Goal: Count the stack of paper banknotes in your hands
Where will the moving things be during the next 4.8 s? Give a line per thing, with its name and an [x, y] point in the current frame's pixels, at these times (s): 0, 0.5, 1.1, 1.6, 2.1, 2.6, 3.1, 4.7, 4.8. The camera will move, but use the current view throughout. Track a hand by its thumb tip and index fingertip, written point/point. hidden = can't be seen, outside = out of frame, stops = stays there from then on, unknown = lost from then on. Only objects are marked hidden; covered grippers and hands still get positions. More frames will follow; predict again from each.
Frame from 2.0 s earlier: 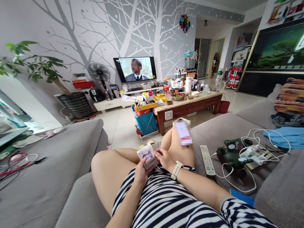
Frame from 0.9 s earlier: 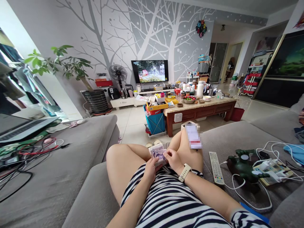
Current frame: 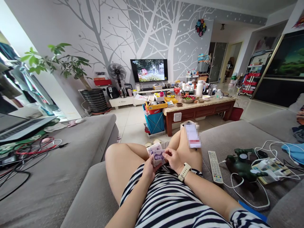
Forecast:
stack of purple banknotes: [156, 155] [157, 155] [157, 155] [158, 158] [159, 158] stops
left hand: [154, 155]/[157, 153] [155, 155]/[159, 153] [155, 156]/[159, 153] [156, 155]/[159, 153] [159, 158]/[158, 156] [156, 154]/[158, 153] [155, 155]/[159, 154] [159, 159]/[159, 159] [159, 159]/[159, 158]

